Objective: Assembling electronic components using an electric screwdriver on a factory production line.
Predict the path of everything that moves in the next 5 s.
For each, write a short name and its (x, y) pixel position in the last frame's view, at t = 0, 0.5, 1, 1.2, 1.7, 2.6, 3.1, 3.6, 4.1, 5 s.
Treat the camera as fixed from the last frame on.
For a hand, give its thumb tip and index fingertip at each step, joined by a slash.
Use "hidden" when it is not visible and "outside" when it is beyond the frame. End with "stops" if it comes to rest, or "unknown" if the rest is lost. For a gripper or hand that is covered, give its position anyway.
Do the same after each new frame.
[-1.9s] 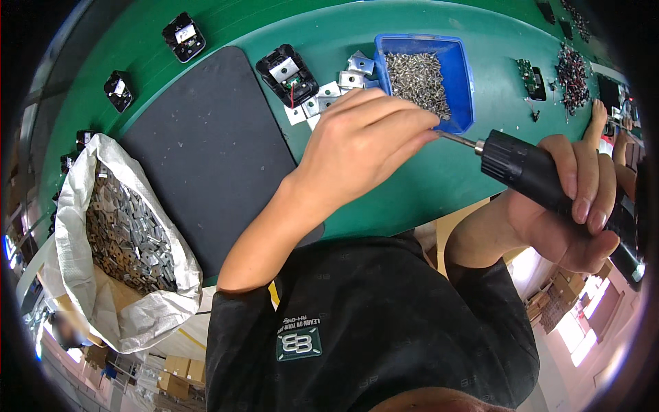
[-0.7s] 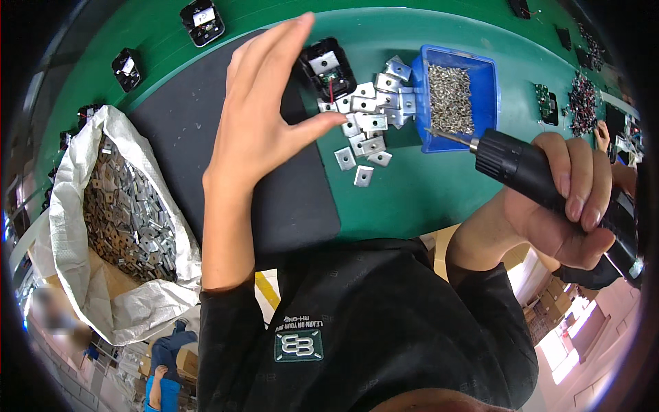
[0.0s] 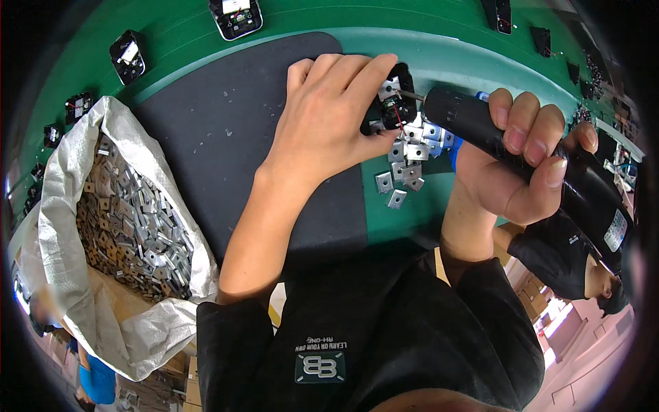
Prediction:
black electric screwdriver: (535, 160) (527, 151) (527, 162) (571, 203) (567, 197) (566, 186) (576, 188) (586, 192) (587, 185) (574, 196)
black plastic housing with wires: (389, 100) (391, 99) (386, 99) (380, 85) outside outside stops
black plastic housing with wires: hidden hidden hidden hidden hidden hidden hidden (489, 15) (475, 5) (370, 94)
square metal plate with hole: hidden hidden hidden hidden (369, 132) (370, 148) (330, 141) (467, 34) outside (373, 87)
left hand: (376, 130)/(392, 62) (380, 132)/(394, 64) (373, 131)/(390, 65) (376, 119)/(386, 52) (364, 20)/outside (357, 153)/(365, 136) (328, 147)/(321, 139) (462, 41)/(455, 26) outside (365, 86)/(364, 60)
right hand: (554, 173)/(589, 140) (536, 162)/(578, 137) (523, 181)/(579, 154) (597, 261)/(628, 235) (575, 195)/(597, 169) (585, 199)/(612, 179) (587, 201)/(610, 180) (589, 213)/(611, 186) (586, 211)/(606, 181) (582, 214)/(606, 193)

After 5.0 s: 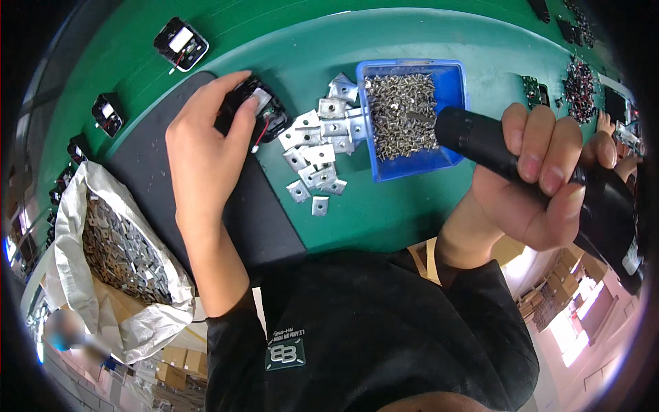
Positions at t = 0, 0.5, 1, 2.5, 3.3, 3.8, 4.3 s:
black electric screwdriver: (546, 175) (545, 236) (534, 275) (341, 140) (242, 191) (554, 202) (543, 137)
black plastic housing with wires: (255, 108) (260, 106) (260, 106) (271, 109) (267, 113) (234, 84) (196, 30)
square metal plate with hole: (259, 100) (259, 100) (259, 100) (270, 101) (267, 103) (229, 73) (197, 25)
left hand: (249, 103)/(243, 78) (385, 172)/(397, 136) (396, 192)/(404, 178) (287, 140)/(276, 74) (288, 136)/(274, 72) (262, 100)/(228, 39) (234, 40)/outside
right hand: (564, 205)/(608, 161) (578, 315)/(618, 274) (559, 352)/(582, 325) (374, 170)/(406, 64) (257, 198)/(200, 128) (573, 223)/(617, 190) (537, 106)/(569, 74)

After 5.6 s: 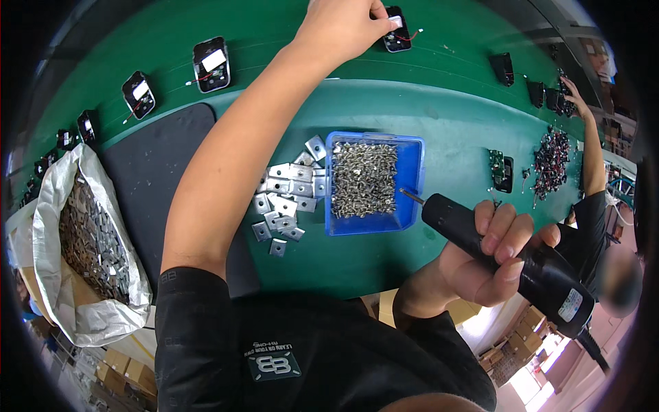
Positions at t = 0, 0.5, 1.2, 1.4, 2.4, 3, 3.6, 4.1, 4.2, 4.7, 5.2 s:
black electric screwdriver: (510, 257) (510, 255) (500, 277) (484, 311) (454, 342) (437, 347) (434, 346) (425, 344) (422, 334) (341, 275) (324, 196)
black plastic housing with wires: (394, 29) (382, 25) (252, 143) (252, 142) (252, 142) (252, 142) (252, 142) (252, 142) (252, 142) (259, 144) (265, 151)
square metal plate with hole: (395, 22) (382, 20) (255, 133) (257, 132) (257, 132) (257, 132) (257, 132) (257, 132) (257, 132) (261, 136) (267, 143)
left hand: (386, 18)/(372, 16) (379, 12)/(369, 4) (249, 139)/(247, 114) (295, 203)/(295, 167) (324, 253)/(374, 250) (312, 245)/(363, 240) (299, 268)/(345, 237) (276, 248)/(328, 209) (272, 250)/(327, 207) (265, 174)/(256, 107) (271, 179)/(264, 116)
right hand: (512, 271)/(556, 229) (505, 275)/(554, 233) (520, 308)/(568, 260) (507, 369)/(554, 333) outside/(521, 388) outside/(503, 397) outside/(496, 407) outside outside/(489, 411) (369, 364)/(459, 350) (319, 193)/(410, 116)

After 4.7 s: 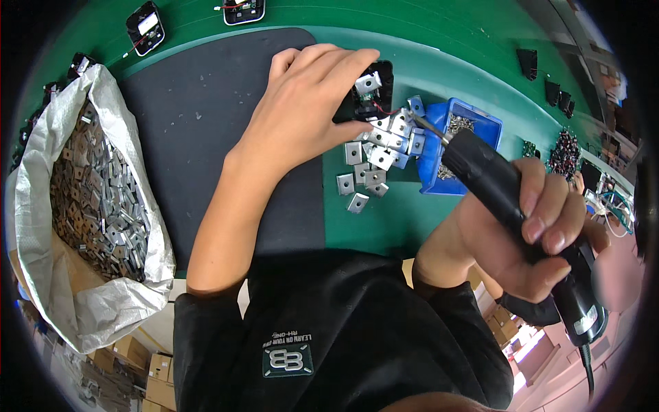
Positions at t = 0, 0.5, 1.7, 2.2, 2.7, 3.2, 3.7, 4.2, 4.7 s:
black electric screwdriver: (525, 221) (508, 159) (488, 142) (455, 156) (456, 155) (527, 214) (584, 238) (620, 241) (609, 223)
black plastic housing with wires: (368, 92) (375, 101) hidden (377, 107) (377, 108) (376, 109) (345, 39) (305, 0) (305, 2)
square metal plate with hole: (368, 83) (375, 93) hidden hidden hidden (378, 99) (343, 31) outside outside
right hand: (558, 277)/(604, 248) (523, 158)/(582, 134) (511, 166)/(563, 131) (425, 217)/(525, 162) (430, 212)/(523, 171) (503, 286)/(625, 268) (572, 243)/(586, 190) (610, 281)/(627, 203) (602, 239)/(614, 169)

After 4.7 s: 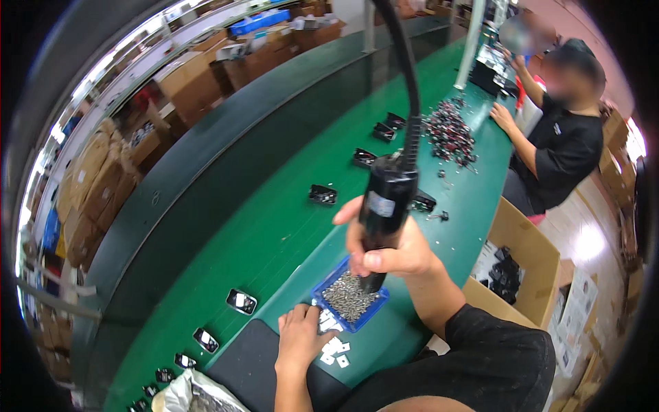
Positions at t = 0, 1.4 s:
black electric screwdriver: (384, 218) (323, 247)
left hand: (333, 333)/(317, 312) (322, 321)/(318, 318)
right hand: (363, 263)/(335, 214) (309, 274)/(299, 240)

